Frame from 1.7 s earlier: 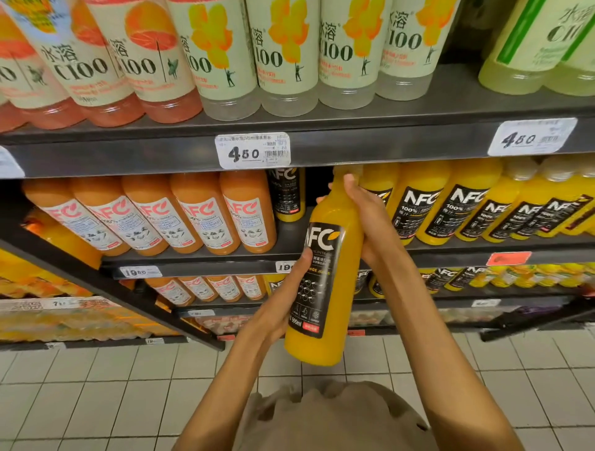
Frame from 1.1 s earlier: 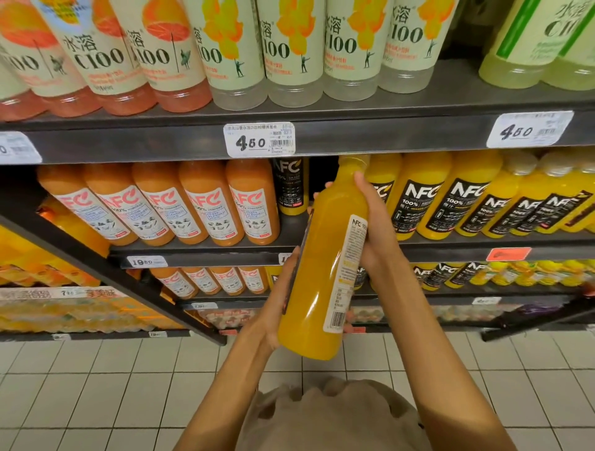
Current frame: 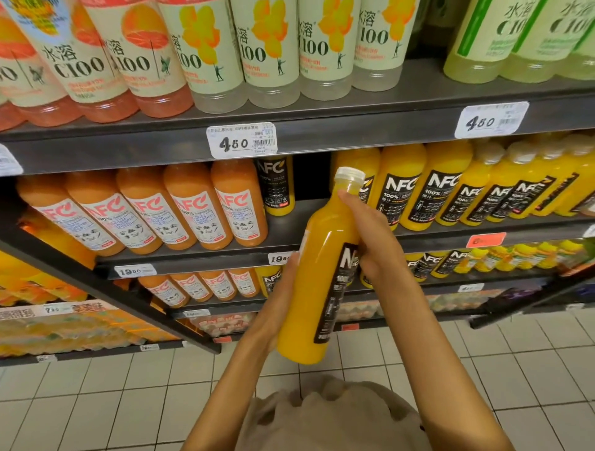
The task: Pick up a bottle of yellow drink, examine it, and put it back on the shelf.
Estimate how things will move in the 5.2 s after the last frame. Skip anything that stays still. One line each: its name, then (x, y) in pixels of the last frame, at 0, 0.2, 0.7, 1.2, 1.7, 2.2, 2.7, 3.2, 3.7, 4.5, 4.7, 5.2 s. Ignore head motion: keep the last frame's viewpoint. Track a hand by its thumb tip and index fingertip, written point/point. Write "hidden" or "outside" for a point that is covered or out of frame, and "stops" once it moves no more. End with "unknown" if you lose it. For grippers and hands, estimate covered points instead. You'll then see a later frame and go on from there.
large yellow NFC juice bottle with black label: (322, 272) (321, 275) (326, 265) (316, 264) (314, 262) (315, 264) (333, 240) (333, 260) (324, 267) (317, 256) (315, 253) (322, 232)
left hand: (295, 257)/(321, 263) (295, 256)/(327, 275) (324, 250)/(333, 260) (288, 241)/(328, 255) (302, 255)/(327, 261) (327, 288)/(313, 255) (338, 287)/(324, 239) (333, 266)/(336, 265) (305, 256)/(323, 259) (294, 238)/(321, 246) (302, 239)/(326, 243) (293, 230)/(313, 236)
right hand: (337, 191)/(337, 198) (348, 188)/(324, 201) (337, 176)/(331, 193) (313, 184)/(302, 194) (306, 171)/(293, 185) (312, 200)/(307, 207) (315, 223)/(312, 212) (346, 173)/(336, 182) (343, 179)/(328, 200) (327, 170)/(316, 189) (319, 173)/(311, 189) (313, 180)/(309, 177)

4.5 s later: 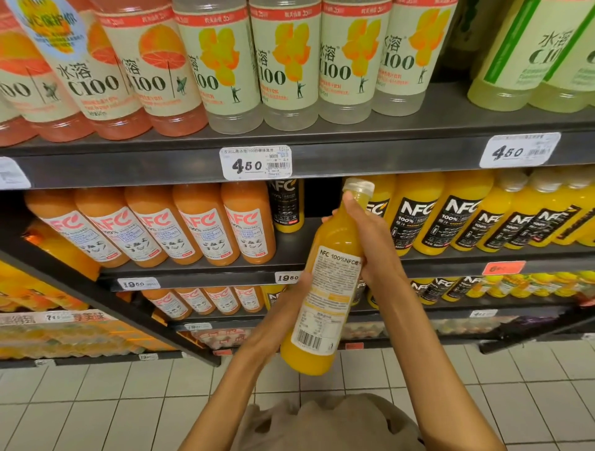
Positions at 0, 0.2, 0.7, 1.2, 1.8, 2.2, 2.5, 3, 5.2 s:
large yellow NFC juice bottle with black label: (328, 284) (327, 281) (337, 262) (334, 256) (346, 258) (349, 265) (347, 271) (344, 289) (314, 219)
left hand: (306, 265)/(332, 271) (314, 268)/(338, 270) (306, 259)/(325, 261) (292, 243)/(302, 239) (308, 242)/(325, 265) (308, 238)/(340, 249) (318, 255)/(339, 266) (315, 259)/(339, 275) (331, 228)/(307, 208)
right hand: (342, 194)/(330, 212) (334, 198)/(324, 212) (331, 211)/(326, 208) (309, 238)/(312, 209) (358, 206)/(352, 197) (368, 167)/(367, 192) (367, 178)/(356, 186) (356, 200)/(345, 221) unknown

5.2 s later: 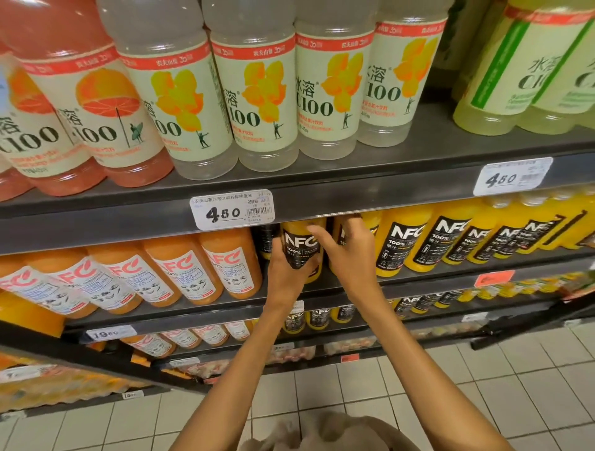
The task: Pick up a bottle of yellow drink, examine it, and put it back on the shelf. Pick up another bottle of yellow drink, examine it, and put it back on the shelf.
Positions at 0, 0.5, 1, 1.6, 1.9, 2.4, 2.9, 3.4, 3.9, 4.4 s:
large yellow NFC juice bottle with black label: (358, 234) (358, 234) (421, 254) (566, 379) (580, 426) outside (534, 446) (514, 436) (537, 432) (546, 427)
left hand: (320, 256)/(292, 236) (332, 271)/(307, 244) (373, 277)/(334, 253) (429, 368)/(389, 329) (435, 385)/(402, 348) (422, 360)/(438, 352) (378, 351)/(415, 350) (380, 359)/(392, 352) unknown

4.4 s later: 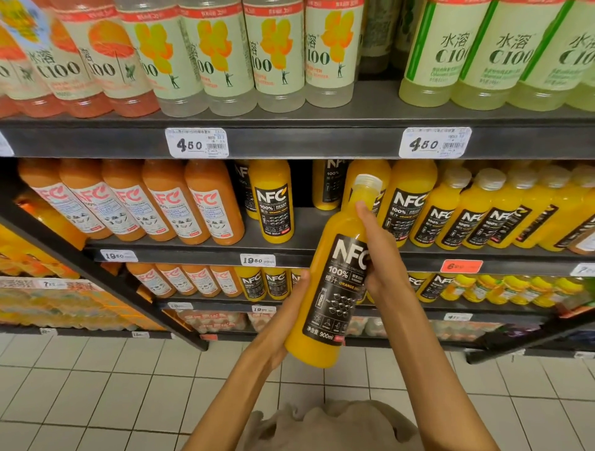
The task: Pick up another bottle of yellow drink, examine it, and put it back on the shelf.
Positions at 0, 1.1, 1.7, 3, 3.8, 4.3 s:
large yellow NFC juice bottle with black label: (335, 277) (341, 296) (347, 268) (336, 271) (341, 260) (346, 270)
left hand: (306, 274)/(330, 275) (323, 287)/(352, 296) (300, 270)/(330, 277) (305, 256)/(339, 264) (305, 257)/(340, 259) (311, 262)/(351, 279)
right hand: (352, 205)/(340, 219) (364, 217)/(337, 232) (367, 191)/(349, 199) (361, 178)/(322, 189) (341, 182)/(329, 187) (359, 177)/(328, 171)

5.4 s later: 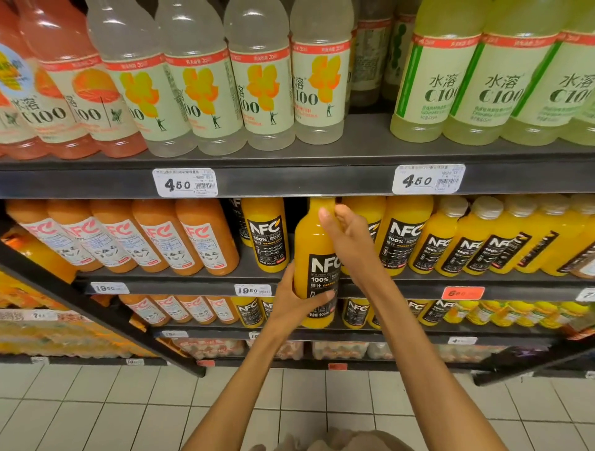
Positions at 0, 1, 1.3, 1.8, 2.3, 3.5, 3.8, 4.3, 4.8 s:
large yellow NFC juice bottle with black label: (319, 265) (309, 236) stops
large yellow NFC juice bottle with black label: (367, 221) (367, 221) (367, 221) (362, 229) (366, 266) (354, 369) (363, 370) (355, 380) (343, 379)
left hand: (333, 293)/(309, 259) (315, 253)/(292, 249) (314, 258)/(291, 250) (370, 279)/(335, 243) (366, 309)/(331, 268) (327, 322)/(369, 341) (344, 339)/(356, 336) (323, 331)/(374, 354) (327, 330)/(357, 333)
right hand: (320, 205)/(322, 227) (302, 208)/(315, 225) (303, 211)/(319, 229) (364, 214)/(369, 224) (359, 206)/(364, 221) (388, 237)/(361, 245) (381, 239)/(372, 254) (367, 247)/(353, 254) (349, 274)/(336, 283)

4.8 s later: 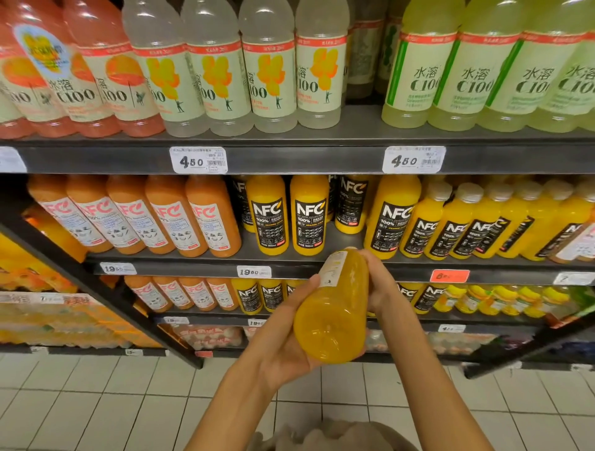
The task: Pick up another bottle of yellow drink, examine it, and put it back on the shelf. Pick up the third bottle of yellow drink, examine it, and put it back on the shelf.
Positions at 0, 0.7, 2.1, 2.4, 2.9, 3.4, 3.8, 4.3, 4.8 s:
large yellow NFC juice bottle with black label: (337, 302) (351, 282) (354, 252) (358, 274) (350, 288) (349, 248) (350, 225) (347, 217) (348, 215)
left hand: (324, 282)/(350, 294) (345, 330)/(333, 292) (331, 283)/(339, 268) (330, 268)/(357, 270) (319, 274)/(348, 282) (352, 271)/(336, 256) (355, 258)/(340, 241) (352, 244)/(324, 244) (351, 244)/(329, 240)
right hand: (344, 250)/(332, 260) (374, 216)/(370, 208) (360, 181)/(342, 195) (374, 189)/(353, 189) (367, 206)/(350, 216) (357, 190)/(351, 193) (345, 184)/(352, 180) (350, 185)/(357, 175) (356, 187)/(356, 185)

